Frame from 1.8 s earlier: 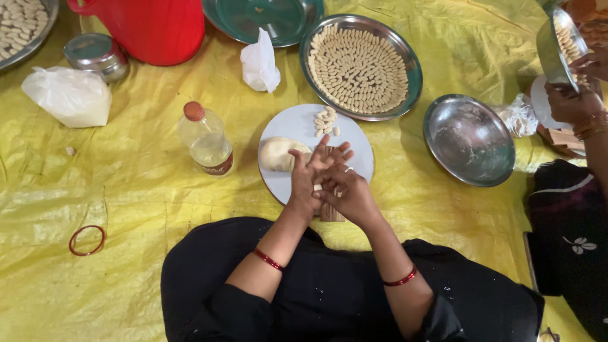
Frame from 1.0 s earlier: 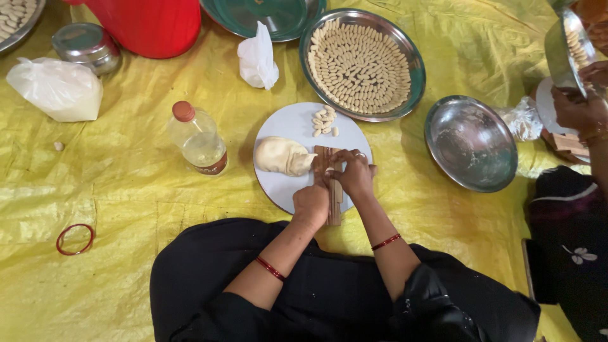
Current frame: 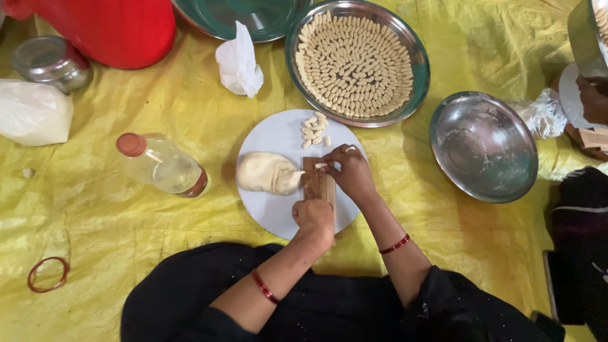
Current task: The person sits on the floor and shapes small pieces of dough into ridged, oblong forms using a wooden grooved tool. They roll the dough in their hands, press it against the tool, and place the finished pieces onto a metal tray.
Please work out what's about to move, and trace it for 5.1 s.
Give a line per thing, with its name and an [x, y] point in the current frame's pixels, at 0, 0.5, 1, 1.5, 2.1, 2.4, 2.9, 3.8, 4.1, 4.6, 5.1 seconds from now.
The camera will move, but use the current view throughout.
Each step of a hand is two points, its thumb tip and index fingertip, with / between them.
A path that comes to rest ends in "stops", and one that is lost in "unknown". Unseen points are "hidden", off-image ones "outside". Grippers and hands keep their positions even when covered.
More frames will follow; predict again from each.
small oblong dough piece: [321, 165] [335, 100] [330, 101] [328, 102] hidden hidden hidden hidden hidden hidden hidden
small oblong dough piece: [327, 141] [327, 141] [327, 141] [324, 141] [334, 107] [338, 105] [338, 107] hidden hidden hidden hidden
left hand: [321, 238]/[317, 216] [316, 223]/[316, 216] [317, 221]/[317, 215] [318, 226]/[311, 210] [317, 222]/[313, 212] [318, 223]/[316, 213] [322, 227]/[317, 213] [318, 224]/[316, 210] stops
right hand: [322, 170]/[324, 158] [341, 103]/[338, 95] [336, 101]/[334, 94] [325, 142]/[325, 130] [340, 107]/[342, 102] [337, 102]/[341, 99] [341, 105]/[341, 100] [340, 106]/[337, 100] [340, 102]/[338, 96] [318, 145]/[318, 134] [325, 134]/[327, 123]

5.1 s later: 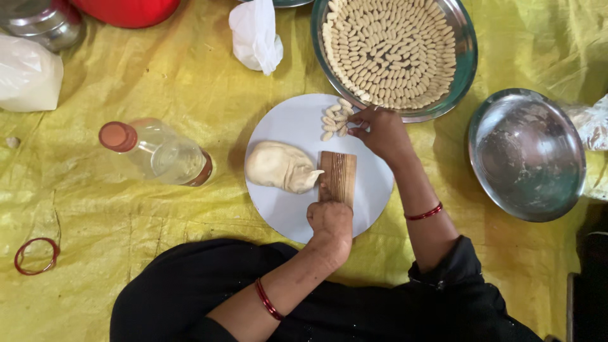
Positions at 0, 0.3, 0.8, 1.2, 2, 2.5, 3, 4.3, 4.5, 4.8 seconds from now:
small oblong dough piece: [343, 131] [341, 132] [372, 101] hidden hidden hidden hidden hidden hidden hidden
small oblong dough piece: hidden hidden hidden hidden hidden [339, 123] [393, 100] [376, 97] hidden hidden
right hand: [351, 132]/[354, 120] [338, 138]/[346, 128] [375, 101]/[378, 94] [381, 97]/[380, 90] [378, 101]/[377, 94] [341, 133]/[339, 117] [392, 106]/[394, 94] [384, 99]/[377, 91] stops

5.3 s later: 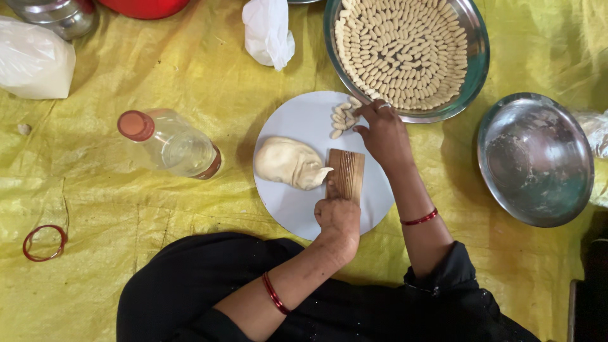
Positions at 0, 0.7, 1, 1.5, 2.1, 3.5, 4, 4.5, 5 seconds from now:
small oblong dough piece: [351, 122] [381, 112] [394, 105] [397, 100] hidden hidden hidden hidden hidden
small oblong dough piece: hidden [356, 115] [356, 115] [356, 115] [355, 115] [401, 106] hidden hidden hidden
small oblong dough piece: hidden hidden hidden hidden hidden [365, 122] [366, 125] [406, 109] [404, 109]
right hand: [355, 131]/[357, 115] [388, 117]/[388, 108] [395, 101]/[399, 97] [397, 97]/[403, 95] [351, 123]/[359, 108] [404, 103]/[404, 100] [364, 137]/[367, 126] [409, 110]/[409, 101] [411, 106]/[406, 102]

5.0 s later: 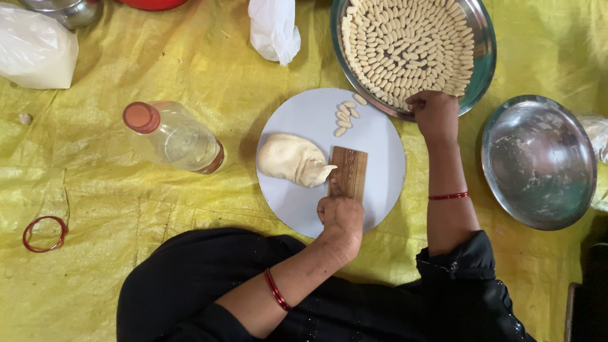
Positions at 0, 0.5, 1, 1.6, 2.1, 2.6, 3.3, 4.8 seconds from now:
small oblong dough piece: [354, 113] [354, 113] [365, 113] [416, 105] hidden hidden hidden hidden
right hand: [416, 102]/[411, 98] [389, 103]/[387, 99] [371, 114]/[374, 107] [423, 107]/[416, 99] [380, 99]/[375, 93] [361, 106]/[351, 96] [417, 109]/[416, 100] [409, 95]/[414, 92]

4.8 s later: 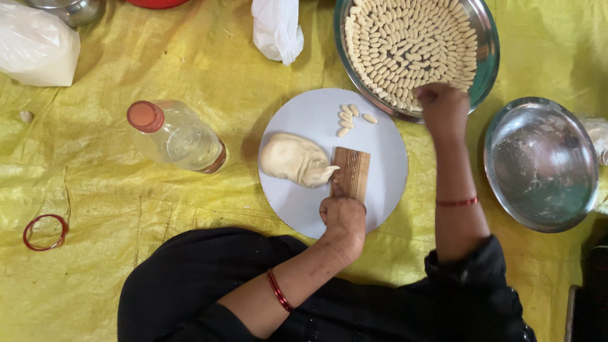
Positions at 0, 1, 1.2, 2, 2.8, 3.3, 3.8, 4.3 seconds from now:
small oblong dough piece: [370, 119] [434, 97] [430, 105] [428, 102] hidden hidden hidden hidden
right hand: [413, 96]/[417, 94] [430, 103]/[427, 95] [427, 109]/[423, 104] [430, 103]/[426, 98] [462, 106]/[470, 122] [475, 109]/[459, 124] [440, 122]/[434, 128] [420, 131]/[414, 144]

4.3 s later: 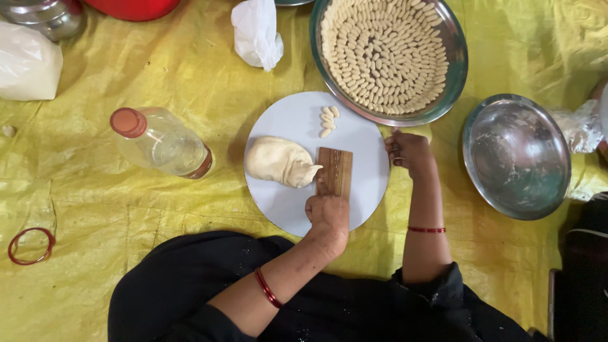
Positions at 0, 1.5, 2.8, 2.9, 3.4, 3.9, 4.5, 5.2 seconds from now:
small oblong dough piece: [334, 111] [330, 54] hidden hidden hidden hidden hidden hidden
small oblong dough piece: [327, 112] [327, 112] [327, 112] [327, 112] [341, 90] [333, 60] hidden hidden
small oblong dough piece: hidden hidden hidden hidden hidden [329, 119] [331, 117] [339, 76]
right hand: [396, 128]/[391, 141] [336, 52]/[331, 47] [341, 71]/[339, 65] [336, 93]/[335, 84] [343, 87]/[340, 83] [339, 60]/[336, 54] [332, 106]/[333, 98] [341, 68]/[342, 65]

